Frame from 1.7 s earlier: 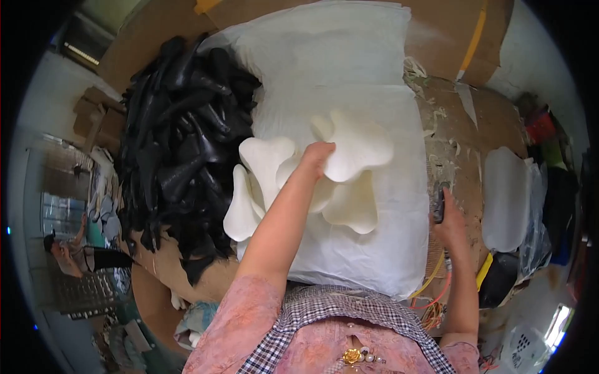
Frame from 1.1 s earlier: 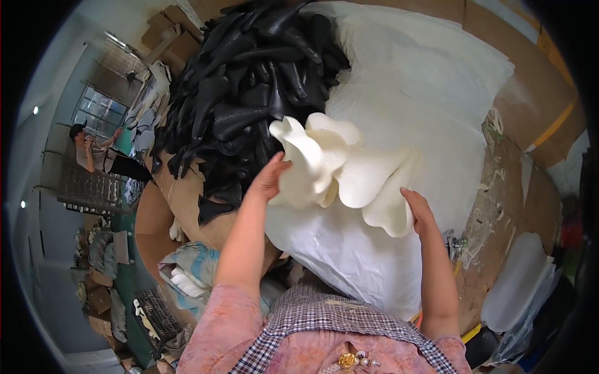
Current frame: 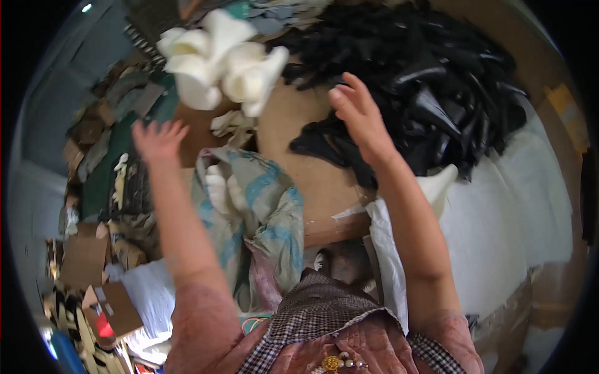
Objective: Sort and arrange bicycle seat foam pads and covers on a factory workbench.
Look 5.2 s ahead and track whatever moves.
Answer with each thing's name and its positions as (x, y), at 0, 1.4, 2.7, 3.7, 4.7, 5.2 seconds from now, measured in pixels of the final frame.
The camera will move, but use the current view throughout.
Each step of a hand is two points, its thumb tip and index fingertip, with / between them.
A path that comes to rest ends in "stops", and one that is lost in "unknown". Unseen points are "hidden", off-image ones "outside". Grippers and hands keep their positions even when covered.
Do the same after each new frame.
striped woven sack: (251, 224) (196, 235) (266, 211) (266, 211) (266, 211) (222, 225)
stack of white foam pads: hidden (217, 203) (220, 204) (488, 211) (507, 209) (489, 210)
left hand: (138, 120)/(154, 123) (177, 255)/(183, 259) (215, 230)/(221, 232) (444, 128)/(463, 140) (325, 202)/(325, 198) (212, 256)/(200, 259)
right hand: (334, 94)/(344, 76) (232, 186)/(228, 176) (218, 180)/(220, 174) (455, 306)/(475, 282) (500, 249)/(505, 236) (243, 238)/(234, 231)

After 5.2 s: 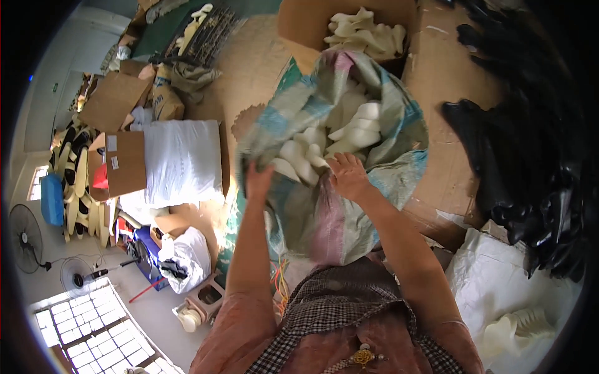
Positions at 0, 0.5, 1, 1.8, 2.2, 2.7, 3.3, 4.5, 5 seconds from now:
striped woven sack: (332, 154) (294, 162) (313, 162) (332, 164) (342, 177) (327, 179) (324, 186) (362, 189) (362, 189)
stack of white foam pads: hidden hidden hidden hidden hidden (285, 196) (292, 206) hidden (492, 365)
white foam seat pad: hidden (312, 165) (324, 185) (330, 229) (492, 330) (492, 321) stops
left hand: (272, 165)/(253, 160) (297, 184)/(293, 180) (298, 219)/(310, 198) (277, 221)/(287, 195) (290, 216)/(306, 205) (286, 222)/(295, 214) (274, 236)/(284, 227) unknown
right hand: (333, 174)/(327, 161) (328, 220)/(327, 213) (343, 214)/(338, 198) (341, 210)/(341, 208) (477, 344)/(479, 344) (441, 235)/(445, 223) (325, 276)/(322, 262) unknown

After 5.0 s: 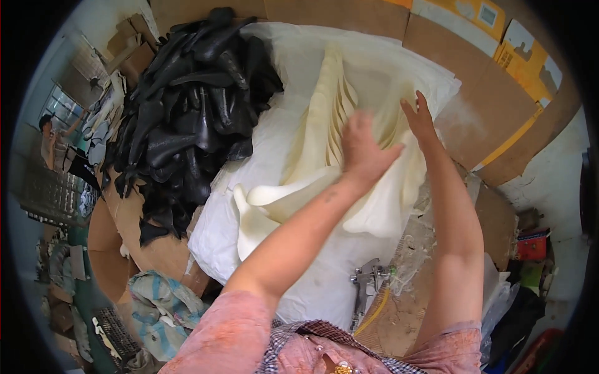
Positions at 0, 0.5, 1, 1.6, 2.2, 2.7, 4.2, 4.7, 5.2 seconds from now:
striped woven sack: (164, 310) (164, 310) (164, 310) (164, 310) (176, 314) (194, 309) (169, 295) stops
stack of white foam pads: (391, 164) (380, 145) (393, 139) stops
stack of white foam pads: (185, 318) (185, 318) (185, 318) (185, 318) (185, 318) (207, 322) (207, 339) (175, 329) (240, 313)
white foam seat pad: (255, 229) (255, 229) (237, 242) (263, 262) stops
white foam seat pad: (295, 192) (301, 180) (306, 181) hidden hidden hidden hidden hidden hidden
left hand: (396, 147)/(371, 109) (304, 158)/(296, 150) (246, 250)/(243, 241) (166, 292)/(166, 291) (185, 327)/(187, 328) (237, 348)/(245, 346) (226, 349)/(230, 339) (196, 328)/(205, 318) (191, 227)/(213, 212)
right hand: (403, 99)/(416, 93) (363, 184)/(374, 168) (277, 242)/(275, 224) (309, 237)/(320, 219) (210, 337)/(206, 336) (185, 305)/(180, 302) (190, 341)/(194, 329) (180, 364)/(169, 345) (269, 366)/(278, 363)

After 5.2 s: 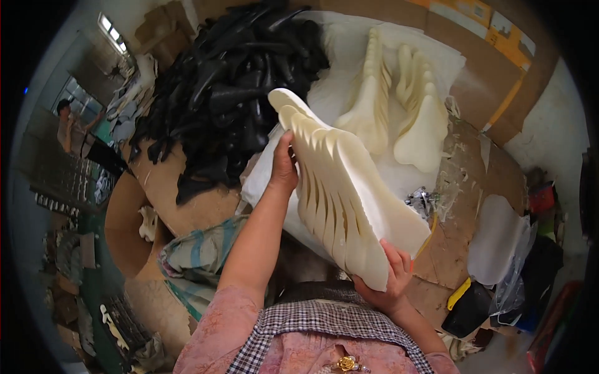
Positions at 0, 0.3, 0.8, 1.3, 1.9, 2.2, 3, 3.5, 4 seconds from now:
metal spray gun: (421, 202) (421, 202) (421, 202) (421, 202) (422, 215) (427, 226) (382, 369) outside outside
stack of white foam pads: (344, 192) (401, 172) (398, 185) (395, 189) (402, 181) (401, 198) (404, 191) stops
white foam seat pad: hidden hidden hidden hidden hidden hidden (389, 232) (394, 236) (318, 162)
left hand: (288, 130)/(301, 128) (382, 94)/(388, 98) (390, 172)/(382, 144) (386, 172)/(389, 162) (371, 236)/(367, 222) (362, 248)/(360, 230) (364, 230)/(365, 222) (371, 232)/(370, 223) (299, 178)/(298, 170)
right hand: (358, 274)/(379, 249) (372, 274)/(401, 250) (385, 252)/(391, 242) (433, 179)/(432, 172) (414, 235)/(428, 213) (421, 248)/(435, 224) (365, 371)/(392, 356) outside/(385, 373) outside/(401, 370)

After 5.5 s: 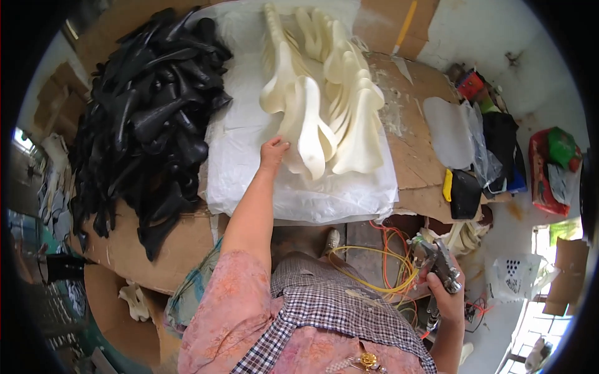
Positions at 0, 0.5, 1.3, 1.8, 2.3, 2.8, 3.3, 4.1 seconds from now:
metal spray gun: (438, 260) (448, 255) (434, 214) (381, 205) (463, 247) (436, 212) (451, 206) (457, 179)
white foam seat pad: (316, 136) (324, 147) (324, 166) (89, 282) hidden hidden hidden hidden
white foam seat pad: (301, 131) (277, 159) (329, 192) (96, 310) hidden hidden hidden hidden
white foam seat pad: hidden hidden hidden hidden (350, 132) (253, 167) (228, 160) (228, 160)
left hand: (288, 143)/(286, 137) (277, 160)/(281, 149) (287, 192)/(290, 183) (115, 261)/(107, 263) (334, 148)/(329, 137) (244, 182)/(238, 172) (330, 137)/(327, 123) (336, 128)/(335, 117)
right hand: (431, 275)/(438, 247) (437, 266)/(443, 244) (428, 229)/(425, 220) (377, 223)/(376, 202) (449, 260)/(458, 233) (431, 224)/(432, 202) (447, 222)/(449, 196) (454, 191)/(454, 169)

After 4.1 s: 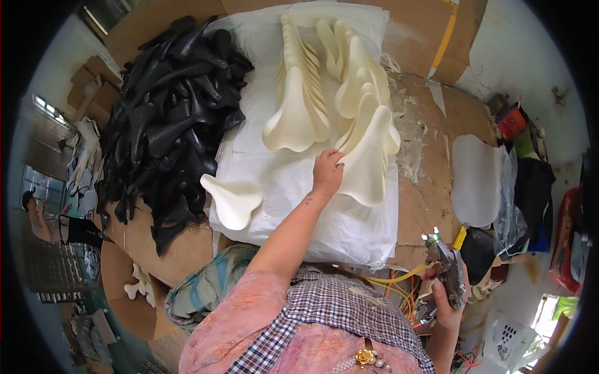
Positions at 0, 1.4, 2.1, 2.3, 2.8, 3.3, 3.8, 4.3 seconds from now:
metal spray gun: (446, 267) (367, 207) (421, 221) (393, 235) (402, 220) (392, 191) (385, 154) (372, 174)
white foam seat pad: (367, 164) (228, 96) (204, 181) (204, 181) (204, 181) hidden hidden hidden
white foam seat pad: (290, 120) (290, 120) (303, 123) (304, 121) (255, 110) (195, 102) stops
white foam seat pad: hidden hidden hidden hidden (304, 101) (297, 102) (199, 122) (184, 124)
white foam seat pad: hidden hidden hidden hidden hidden hidden (275, 77) (298, 91)
left hand: (341, 167)/(341, 155) (226, 113)/(221, 105) (290, 145)/(289, 132) (293, 142)/(292, 133) (247, 135)/(248, 136) (283, 114)/(280, 107) (189, 146)/(190, 143) (290, 110)/(286, 102)
right hand: (435, 283)/(449, 252) (349, 222)/(369, 195) (400, 241)/(416, 204) (385, 255)/(396, 222) (387, 241)/(402, 204) (377, 210)/(391, 175) (370, 171)/(385, 140) (359, 191)/(375, 162)

